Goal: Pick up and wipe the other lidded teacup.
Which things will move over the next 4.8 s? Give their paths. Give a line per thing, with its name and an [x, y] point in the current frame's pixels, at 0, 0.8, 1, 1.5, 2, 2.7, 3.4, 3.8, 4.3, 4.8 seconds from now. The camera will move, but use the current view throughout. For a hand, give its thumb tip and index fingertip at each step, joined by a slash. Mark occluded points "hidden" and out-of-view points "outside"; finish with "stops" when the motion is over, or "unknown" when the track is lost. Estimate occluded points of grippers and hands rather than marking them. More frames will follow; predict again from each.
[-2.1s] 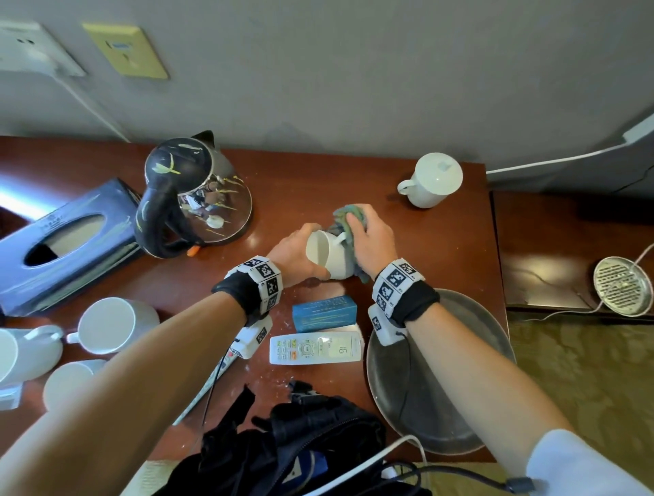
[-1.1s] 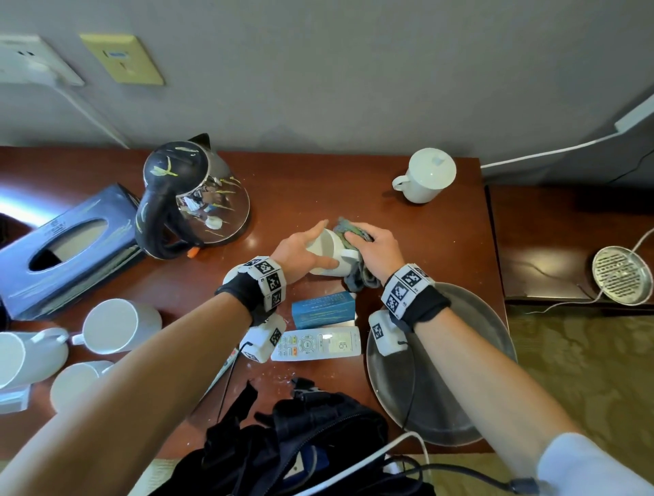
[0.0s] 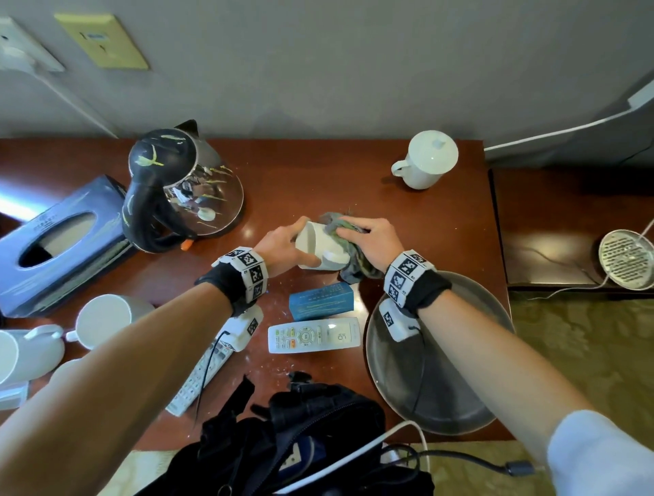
grey-green cleaning cloth: [350, 248] [360, 229] [354, 226] [350, 234] [354, 232] [377, 254] [378, 243] [358, 264] [360, 275] [369, 270]
white lidded teacup: [322, 246] [328, 230] [321, 219] [319, 220] [326, 226] [337, 225] [328, 224] stops
white teacup lid: [251, 281] [251, 281] [251, 281] [251, 281] [251, 281] [251, 281] [251, 281] [251, 281] [242, 281] [275, 254]
left hand: [319, 261]/[304, 217] [325, 241]/[313, 206] [323, 238]/[309, 190] [330, 227]/[297, 188] [328, 256]/[315, 193] [340, 245]/[327, 189] [328, 244]/[313, 194] [251, 268]/[238, 244] [235, 277]/[230, 264] [273, 245]/[265, 233]
right hand: [338, 230]/[337, 218] [356, 199]/[352, 191] [348, 191]/[342, 194] [356, 198]/[353, 210] [349, 197]/[340, 194] [391, 218]/[388, 214] [380, 208]/[380, 206] [354, 229]/[357, 225] [354, 240]/[357, 236] [368, 232]/[370, 231]

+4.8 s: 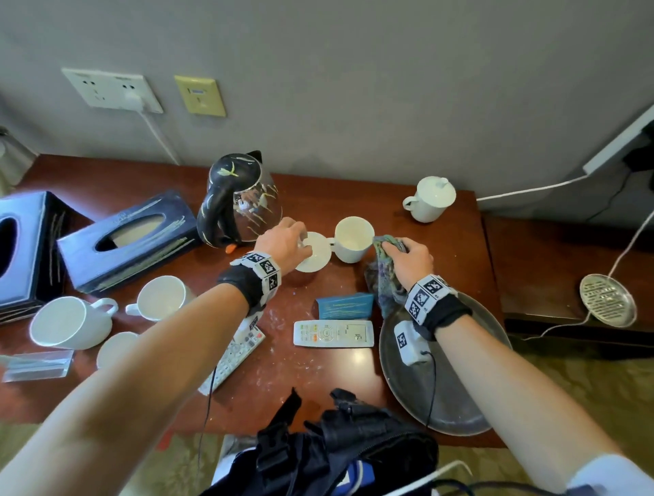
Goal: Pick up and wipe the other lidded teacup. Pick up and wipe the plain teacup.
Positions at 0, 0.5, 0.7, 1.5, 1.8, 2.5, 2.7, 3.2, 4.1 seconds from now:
grey-green cleaning cloth: [385, 274] [399, 268] [401, 267] [404, 254] [409, 248] [408, 243] [405, 239] [337, 249] [237, 304]
white lidded teacup: [353, 239] [353, 239] [353, 239] [366, 228] [374, 212] [382, 196] stops
white teacup lid: [312, 252] [359, 234] [359, 232] [368, 216] [377, 200] [386, 184] stops
left hand: [310, 245]/[303, 237] [356, 231]/[350, 224] [357, 227]/[352, 220] [370, 238]/[362, 206] [379, 221]/[372, 190] [384, 207]/[375, 173] [370, 200]/[361, 175] [296, 243]/[286, 220] [175, 322]/[153, 278]
right hand: [386, 241]/[387, 243] [408, 236]/[407, 237] [409, 236]/[407, 239] [412, 223]/[412, 225] [420, 217]/[418, 221] [414, 214]/[412, 213] [407, 207]/[407, 208] [331, 217]/[332, 213] [228, 273]/[232, 264]

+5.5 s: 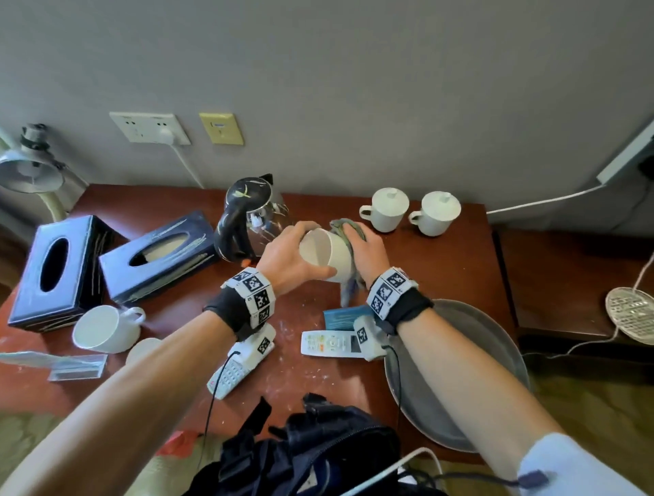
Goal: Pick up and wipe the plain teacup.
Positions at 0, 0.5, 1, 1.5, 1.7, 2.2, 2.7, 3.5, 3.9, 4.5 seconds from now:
grey-green cleaning cloth: [349, 251] [352, 242] [343, 210] [346, 208] [360, 230] [358, 219] [358, 255] [365, 241] [355, 204] [367, 236]
plain white teacup: [326, 255] [333, 228] [325, 231] [327, 228] [337, 225] [337, 222] [344, 228] [341, 231] [337, 223] [343, 228]
left hand: [334, 270]/[318, 228] [343, 238]/[323, 201] [336, 235]/[320, 207] [339, 232]/[320, 204] [342, 233]/[322, 203] [344, 231]/[328, 206] [347, 243]/[334, 203] [349, 231]/[334, 197] [351, 224]/[338, 202] [346, 227]/[327, 206]
right hand: [343, 224]/[333, 224] [355, 201]/[349, 201] [339, 214]/[336, 196] [343, 218]/[338, 198] [365, 201]/[356, 197] [357, 197]/[352, 190] [360, 204]/[348, 205] [365, 206]/[359, 211] [356, 203]/[350, 191] [373, 202]/[366, 206]

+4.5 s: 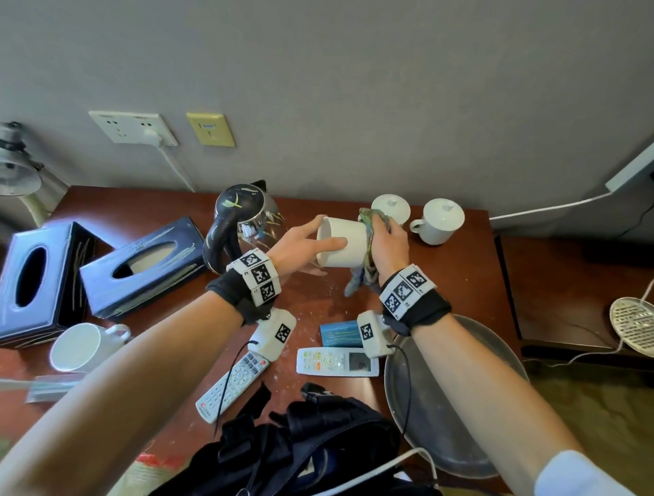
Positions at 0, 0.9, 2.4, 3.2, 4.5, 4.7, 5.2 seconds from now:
grey-green cleaning cloth: [367, 251] [341, 227] [367, 260] [349, 227] [356, 235] [359, 239] [345, 229]
plain white teacup: [341, 242] [332, 250] [344, 243] [330, 245] [334, 240] [332, 232] [321, 229]
left hand: [344, 243]/[324, 217] [341, 250]/[324, 216] [348, 236]/[342, 219] [343, 250]/[330, 216] [351, 246]/[330, 226] [345, 242]/[321, 211] [335, 243]/[315, 212]
right hand: [374, 214]/[366, 218] [344, 231]/[333, 218] [371, 218]/[364, 224] [342, 226]/[334, 211] [346, 219]/[344, 200] [358, 211]/[356, 198] [335, 217]/[334, 211]

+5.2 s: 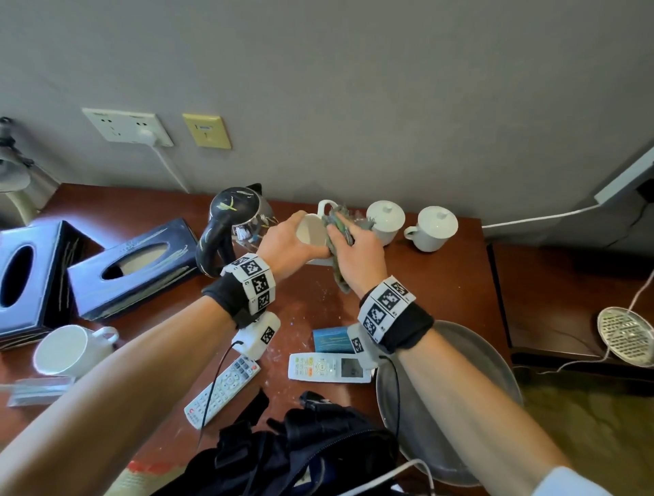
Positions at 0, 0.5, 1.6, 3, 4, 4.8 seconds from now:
grey-green cleaning cloth: [340, 235] [348, 255] [362, 245] [356, 270] [351, 245] [402, 281]
plain white teacup: [316, 234] [322, 236] [330, 239] [335, 243] [329, 250] [372, 268]
left hand: [330, 249]/[310, 217] [335, 254]/[316, 220] [336, 247]/[322, 212] [336, 253]/[311, 207] [339, 269]/[330, 219] [377, 281]/[382, 235]
right hand: [331, 223]/[330, 216] [351, 226]/[346, 230] [364, 220]/[363, 210] [365, 218]/[350, 221] [348, 232]/[340, 223] [405, 251]/[396, 249]

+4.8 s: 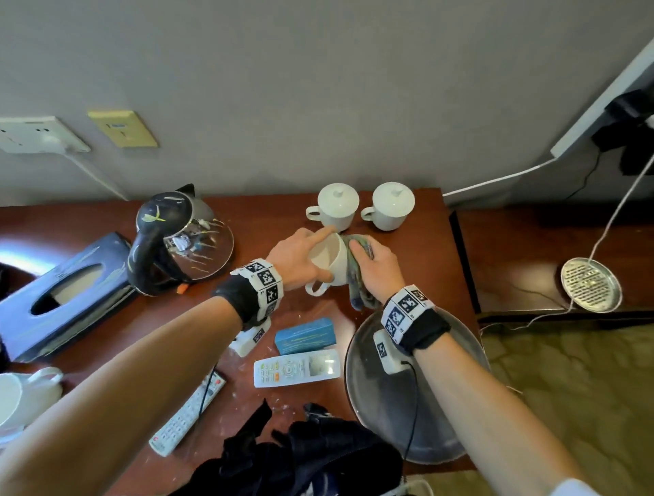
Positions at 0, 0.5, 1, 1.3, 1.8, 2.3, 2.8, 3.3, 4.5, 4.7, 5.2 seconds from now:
grey-green cleaning cloth: [357, 272] [421, 277] [427, 275] [425, 276] [420, 265] [349, 273] [192, 315] [82, 370] [130, 347] [145, 343] [209, 305]
plain white teacup: [328, 260] [387, 249] [394, 246] stops
plain white mug: [26, 399] [26, 399] [26, 399] [26, 399] [26, 399] [26, 399] [26, 399] [26, 399] [31, 389] [47, 375] [155, 309]
left hand: [332, 275]/[333, 224] [385, 268]/[383, 223] [402, 265]/[381, 222] [404, 261]/[382, 228] [372, 261]/[361, 231] [279, 279]/[269, 250] [112, 342]/[100, 312] outside [42, 392]/[27, 366] [63, 380]/[46, 343] [156, 309]/[143, 274]
right hand: [356, 240]/[347, 239] [439, 246]/[448, 247] [436, 247]/[434, 253] [437, 249]/[435, 253] [427, 233]/[421, 236] [355, 233]/[351, 246] [187, 270]/[189, 291] [49, 337]/[61, 350] [118, 303]/[129, 325] [133, 297]/[147, 321] [200, 260]/[188, 264]

